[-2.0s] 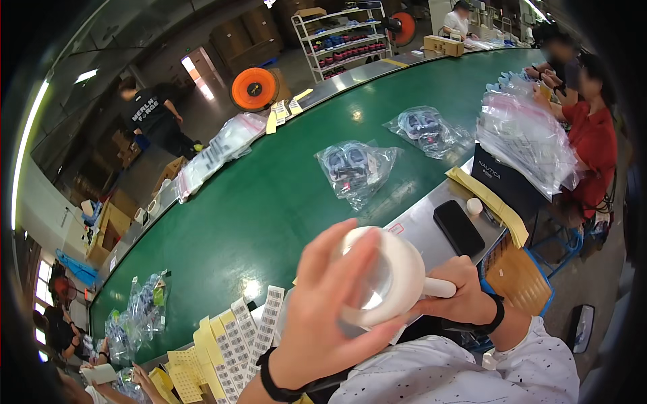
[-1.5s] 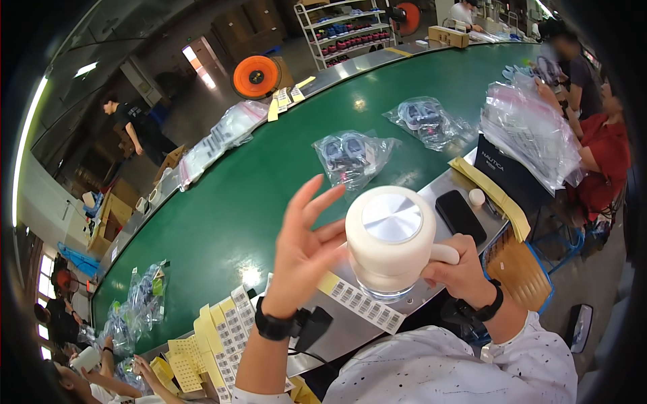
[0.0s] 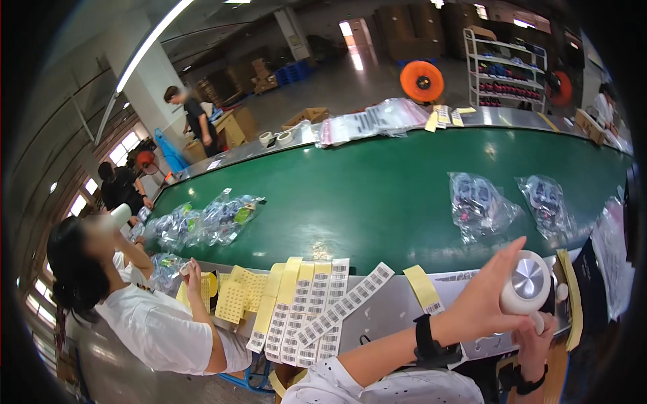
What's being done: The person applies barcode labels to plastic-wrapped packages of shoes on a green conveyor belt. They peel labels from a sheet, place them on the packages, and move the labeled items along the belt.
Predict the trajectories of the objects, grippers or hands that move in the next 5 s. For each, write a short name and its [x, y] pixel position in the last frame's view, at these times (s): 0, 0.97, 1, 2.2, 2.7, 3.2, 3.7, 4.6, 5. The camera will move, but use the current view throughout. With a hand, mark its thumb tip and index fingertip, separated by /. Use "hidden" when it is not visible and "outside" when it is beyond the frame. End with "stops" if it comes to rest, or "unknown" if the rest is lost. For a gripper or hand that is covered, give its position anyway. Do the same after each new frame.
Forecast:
water bottle with white lid: [524, 286] [561, 349] [560, 348] hidden [571, 336] stops
barcode label strip with yellow backing: [425, 291] [425, 291] [425, 291] [446, 318] [395, 299] [397, 320] [407, 325] [399, 332] [396, 337]
small barcode label: hidden hidden hidden hidden hidden hidden hidden [459, 188] [448, 197]
left hand: [522, 321]/[518, 235] [440, 319]/[449, 305] [438, 319]/[446, 306] [435, 292]/[438, 287] [377, 295]/[373, 279] [388, 312]/[386, 299] [399, 310]/[398, 302] [391, 316]/[382, 306] [386, 323]/[378, 313]
right hand: [523, 320]/[518, 332] [562, 362]/[554, 367] [562, 360]/[553, 366] [453, 307]/[455, 296] [396, 303]/[393, 303] [400, 317]/[400, 319] [423, 302]/[424, 298] [463, 185]/[466, 187] [453, 194]/[456, 195]

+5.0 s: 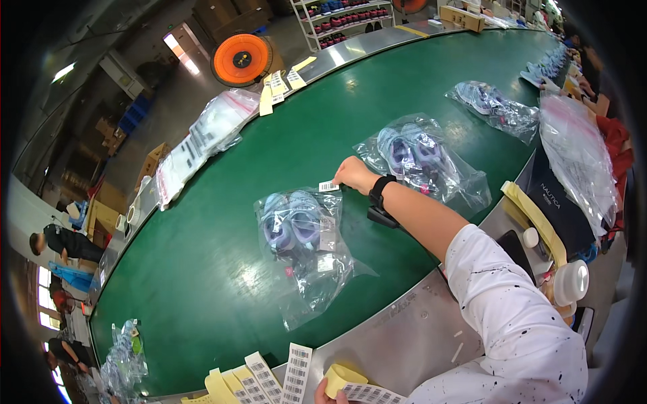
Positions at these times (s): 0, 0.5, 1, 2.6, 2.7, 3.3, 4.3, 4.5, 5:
barcode label strip with yellow backing: [362, 388] [361, 388] [362, 383] [349, 396] [348, 397] [351, 387] stops
bagged blue shoes with green tag: [422, 160] [422, 160] [392, 194] [297, 292] stops
bagged blue shoes: [494, 108] [494, 108] [494, 108] [494, 108] [494, 108] [494, 108] [494, 108] [460, 123] [395, 210]
small barcode label: hidden hidden hidden hidden hidden [326, 185] [314, 200] stops
left hand: [341, 390]/[327, 380] [342, 389]/[327, 379] [347, 382]/[318, 371] [344, 386]/[321, 369] [339, 386]/[316, 369] [333, 383]/[320, 373] [335, 385]/[326, 377] [338, 385]/[326, 375] [335, 381]/[324, 371]
right hand: [333, 181]/[338, 180] [344, 172]/[347, 162] [397, 176]/[394, 153] [355, 386]/[353, 384] [356, 388]/[355, 386] [334, 175]/[336, 173] [432, 117]/[431, 111] [468, 122]/[467, 116] [368, 192]/[365, 185]

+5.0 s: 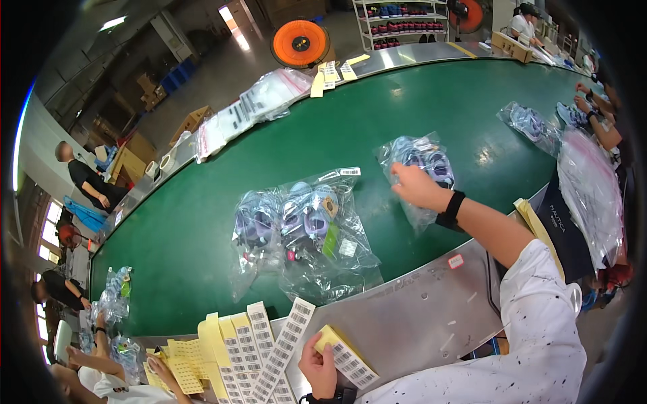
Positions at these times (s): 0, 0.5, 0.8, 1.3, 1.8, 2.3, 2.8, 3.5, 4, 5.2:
barcode label strip with yellow backing: [345, 357] [355, 348] stops
bagged blue shoes: [420, 177] [317, 228] stops
small barcode label: [350, 172] [350, 172] [340, 175] [332, 179] [326, 182] [318, 184] [322, 170] [297, 190] [295, 200] [241, 213]
left hand: [328, 346]/[320, 334] [356, 354]/[343, 331] [345, 331]/[337, 306] [355, 335]/[351, 309] [319, 350]/[315, 326] [321, 226]/[313, 201] [325, 236]/[317, 215] [304, 241]/[293, 222] [300, 244]/[287, 225] [332, 374]/[325, 350]
right hand: [397, 178]/[396, 171] [362, 183]/[357, 168] [358, 175]/[354, 174] [338, 180]/[339, 183] [338, 178]/[343, 186] [331, 185]/[335, 191] [336, 161]/[341, 161] [312, 189]/[316, 192] [309, 204]/[314, 208] [366, 321]/[369, 320]

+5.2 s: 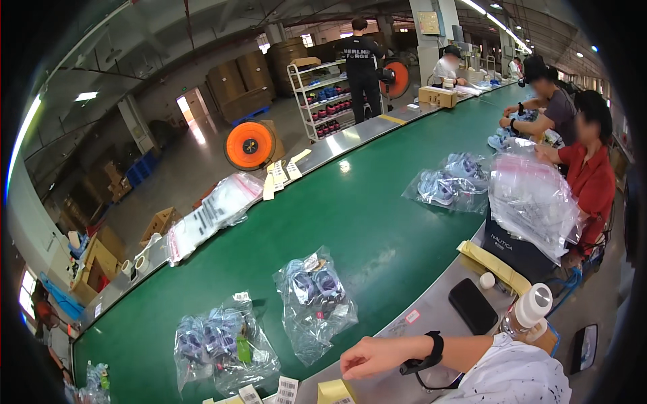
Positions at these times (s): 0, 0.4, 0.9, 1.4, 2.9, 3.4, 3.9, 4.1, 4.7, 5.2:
barcode label strip with yellow backing: [336, 393] [336, 393] [342, 402] [324, 403] [347, 396] [347, 396] [346, 398] [343, 400] [340, 401] [306, 397]
bagged blue shoes: [314, 301] [314, 301] [314, 301] [314, 301] [314, 301] [314, 301] [314, 301] [272, 307] [219, 314] [219, 314]
bagged blue shoes: [441, 190] [441, 190] [441, 190] [441, 190] [441, 190] [441, 190] [441, 190] [441, 190] [412, 209] [302, 313]
small barcode label: hidden hidden hidden hidden [329, 253] [315, 269] [240, 284] stops
left hand: outside [324, 397]/[323, 399] [336, 398]/[336, 401] outside/[321, 396] [338, 394]/[326, 386] [335, 395]/[324, 387] [336, 398]/[325, 390] [328, 398]/[319, 389] [328, 399]/[320, 390] [290, 401]/[284, 393]
right hand: [349, 377]/[352, 377] [349, 378]/[352, 372] [354, 388]/[360, 382] [337, 390]/[338, 386] [338, 267]/[342, 249] [324, 264]/[327, 261] [327, 295]/[334, 282] [270, 310]/[272, 299] [416, 227]/[415, 223] [317, 391]/[321, 387]

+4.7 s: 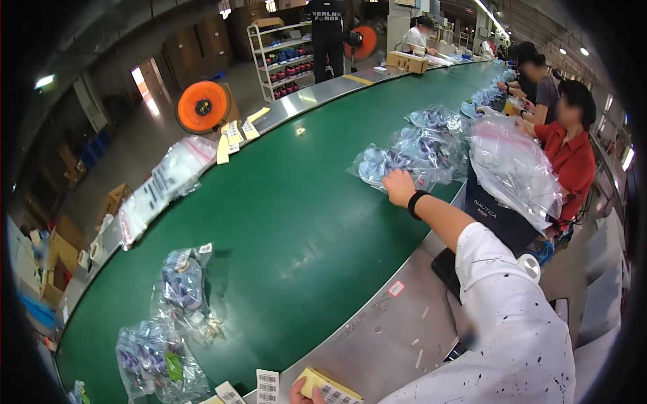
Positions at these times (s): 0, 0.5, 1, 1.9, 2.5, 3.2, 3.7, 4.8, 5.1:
barcode label strip with yellow backing: [330, 389] [295, 393] [330, 397] [341, 379] [347, 379] [344, 379] [335, 380] [321, 382] [319, 384]
bagged blue shoes: [388, 169] [273, 292] stops
bagged blue shoes with green tag: [425, 146] [425, 146] [425, 146] [425, 146] [425, 146] [420, 160] [324, 301] stops
small barcode label: hidden hidden hidden [313, 239] [306, 243] [294, 251] hidden hidden hidden
left hand: [316, 387]/[305, 377] [278, 398]/[269, 390] [317, 398]/[302, 388] [326, 384]/[309, 376] [327, 386]/[311, 378] [334, 384]/[323, 375] [318, 384]/[297, 376] [319, 388]/[297, 375] [310, 384]/[297, 375]
right hand: [391, 188]/[389, 184] [306, 385]/[309, 378] [325, 379]/[318, 373] [320, 236]/[322, 236] [305, 246]/[310, 241] [412, 169]/[408, 156] [305, 346]/[297, 334] [327, 378]/[326, 372] [309, 225]/[307, 221]

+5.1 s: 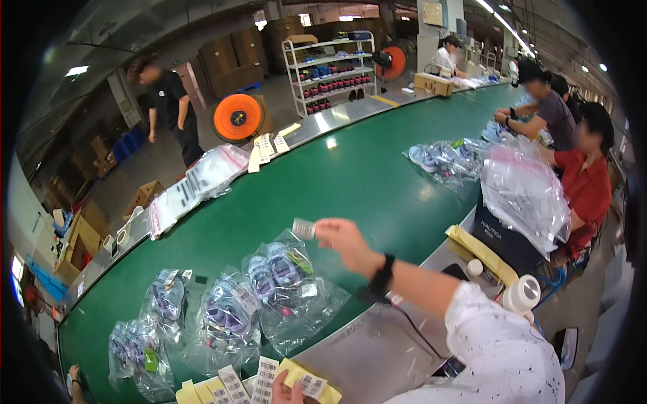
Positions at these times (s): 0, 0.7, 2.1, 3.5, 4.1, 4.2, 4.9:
barcode label strip with yellow backing: [307, 384] [313, 386] [310, 390] [290, 392] [319, 385] [322, 383] [326, 386]
bagged blue shoes with green tag: [445, 162] [445, 162] [423, 170] [293, 290] stops
small barcode label: [303, 228] [291, 222] [259, 261] stops
small barcode label: hidden hidden hidden hidden [339, 215] [349, 211] [328, 234]
left hand: [298, 383]/[288, 373] [309, 385]/[302, 377] [314, 391]/[308, 383] [300, 396]/[292, 389] [314, 388]/[298, 376] [316, 387]/[301, 377] [325, 392]/[312, 381]
right hand: [317, 237]/[315, 233] [298, 242]/[300, 224] [435, 188]/[440, 186] [309, 383]/[307, 379] [350, 247]/[353, 231] [353, 234]/[358, 218] [331, 249]/[335, 237]

